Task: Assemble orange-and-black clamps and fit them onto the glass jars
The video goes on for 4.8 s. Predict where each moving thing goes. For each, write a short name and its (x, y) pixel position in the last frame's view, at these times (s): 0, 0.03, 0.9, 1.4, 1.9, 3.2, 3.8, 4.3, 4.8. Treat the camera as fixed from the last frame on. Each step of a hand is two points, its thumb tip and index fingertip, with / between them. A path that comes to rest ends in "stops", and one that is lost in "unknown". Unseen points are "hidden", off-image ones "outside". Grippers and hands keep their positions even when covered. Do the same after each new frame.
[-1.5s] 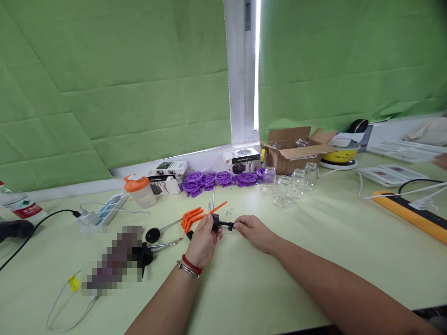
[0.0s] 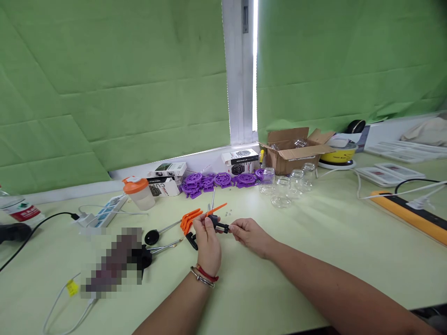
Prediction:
black clamp assembly with orange lever: (215, 223) (215, 223) (217, 213) (222, 211) (223, 212) (224, 216) (225, 218) (219, 218) (221, 220)

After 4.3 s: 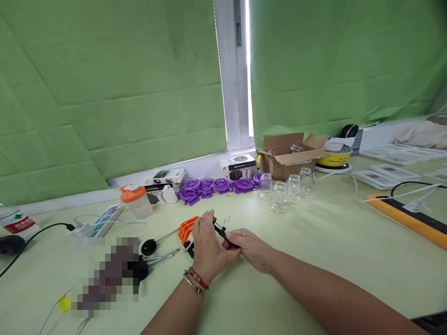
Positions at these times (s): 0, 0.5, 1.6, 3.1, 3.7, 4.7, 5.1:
black clamp assembly with orange lever: (217, 226) (219, 228) (210, 231) (215, 243) (215, 243) (207, 236) (207, 235)
left hand: (233, 243)/(215, 211) (231, 242)/(217, 211) (233, 254)/(207, 214) (234, 273)/(221, 227) (232, 274)/(220, 227) (225, 256)/(211, 223) (227, 259)/(212, 222)
right hand: (227, 235)/(225, 248) (227, 233)/(224, 250) (231, 220)/(230, 223) (227, 249)/(227, 252) (225, 252)/(226, 249) (227, 253)/(222, 244) (232, 254)/(229, 245)

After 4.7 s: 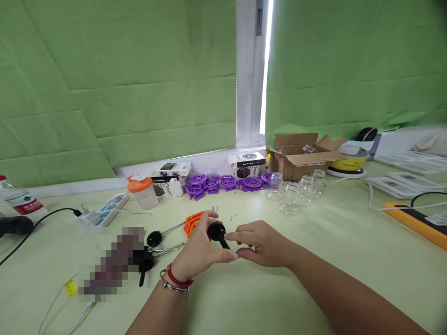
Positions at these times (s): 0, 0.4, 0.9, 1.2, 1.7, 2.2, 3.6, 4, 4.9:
black clamp assembly with orange lever: (217, 232) (217, 231) (219, 231) (219, 232) (220, 232) (220, 229) (214, 222) (171, 204) (166, 215)
left hand: (235, 254)/(220, 219) (238, 257)/(221, 218) (238, 258)/(222, 220) (239, 259)/(224, 221) (241, 260)/(223, 223) (240, 257)/(222, 218) (220, 218)/(218, 219) (179, 200)/(171, 201) (164, 212)/(158, 213)
right hand: (237, 251)/(232, 241) (241, 253)/(238, 243) (242, 254)/(237, 245) (241, 253)/(231, 241) (240, 251)/(233, 241) (229, 237)/(237, 258) (233, 228)/(234, 230) (236, 223)/(234, 216) (240, 221)/(238, 222)

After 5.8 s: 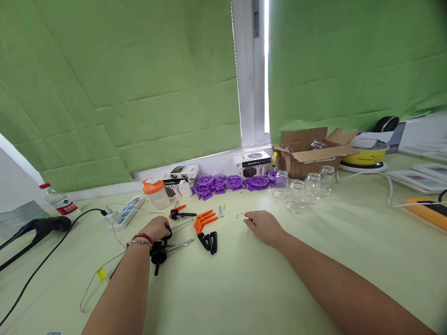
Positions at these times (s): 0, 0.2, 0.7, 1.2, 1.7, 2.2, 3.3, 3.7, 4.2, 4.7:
black round clamp body with metal rod: (168, 234) (165, 228) (192, 217) (183, 219) (179, 217) (206, 220) (215, 221) stops
orange angled lever: hidden hidden hidden (209, 220) (208, 219) (247, 203) (240, 209) (237, 212) (235, 215) (234, 215)
left hand: (168, 234)/(169, 231) (167, 226)/(167, 224) (193, 208)/(193, 208) (188, 211)/(186, 210) (191, 210)/(186, 211) (217, 218)/(216, 213) (223, 222)/(221, 217) (225, 223)/(222, 218) stops
right hand: (247, 219)/(248, 224) (247, 219)/(248, 223) (224, 251)/(214, 238) (220, 226)/(216, 223) (219, 218)/(219, 219) (254, 215)/(261, 216) (249, 221)/(256, 221) (247, 223)/(254, 224) (246, 226)/(253, 226) (245, 227)/(253, 226)

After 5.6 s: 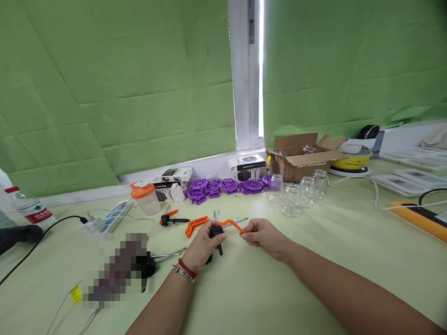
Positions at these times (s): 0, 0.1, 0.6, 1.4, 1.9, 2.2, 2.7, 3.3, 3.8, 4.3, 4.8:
black round clamp body with metal rod: (216, 233) (216, 233) (220, 235) (221, 238) (222, 238) (220, 236) (224, 252) (221, 250) (221, 242) (222, 238) (225, 240)
orange angled lever: (230, 222) (230, 222) (229, 227) (229, 229) (229, 230) (229, 230) (236, 252) (233, 249) (232, 239) (232, 233) (234, 235)
small metal pin: hidden hidden hidden hidden hidden hidden (218, 216) (221, 208) (224, 200) (221, 224) (222, 228)
left hand: (226, 234)/(222, 228) (227, 234)/(223, 227) (231, 240)/(225, 226) (233, 243)/(227, 226) (233, 244)/(231, 227) (231, 240)/(229, 226) (232, 265)/(238, 247) (229, 261)/(235, 244) (231, 250)/(233, 235) (234, 243)/(233, 228) (236, 247)/(236, 229)
right hand: (242, 236)/(249, 234) (242, 237)/(249, 235) (242, 241)/(248, 237) (241, 245)/(246, 240) (240, 247)/(245, 242) (245, 237)/(249, 242) (232, 218)/(227, 219) (217, 227)/(218, 227) (229, 197)/(227, 197) (228, 218)/(228, 219) (228, 222)/(227, 222)

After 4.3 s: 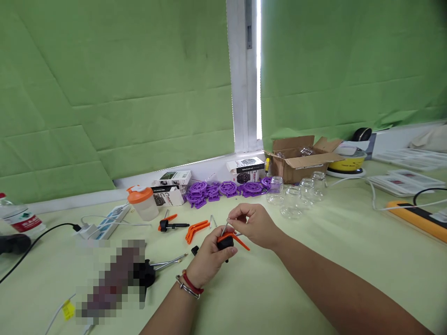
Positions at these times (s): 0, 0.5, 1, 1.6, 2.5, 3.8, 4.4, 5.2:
black round clamp body with metal rod: (225, 243) (228, 245) (232, 251) (231, 247) (227, 244) (204, 224) (214, 228) (216, 231)
orange angled lever: (235, 238) (238, 240) (242, 246) (247, 249) hidden (210, 215) (221, 220) (221, 220)
black plastic clip: hidden hidden hidden hidden hidden (232, 238) (237, 240) (241, 237)
left hand: (238, 249)/(236, 232) (241, 252)/(239, 233) (246, 263)/(240, 242) (243, 257)/(236, 235) (238, 249)/(238, 239) (207, 220)/(210, 220) (218, 224)/(219, 225) (220, 228)/(220, 228)
right hand: (231, 222)/(232, 224) (231, 226)/(230, 226) (232, 228)/(231, 228) (230, 236)/(227, 238) (234, 239)/(223, 244) (238, 244)/(232, 241) (243, 247)/(238, 243) (246, 241)/(240, 238)

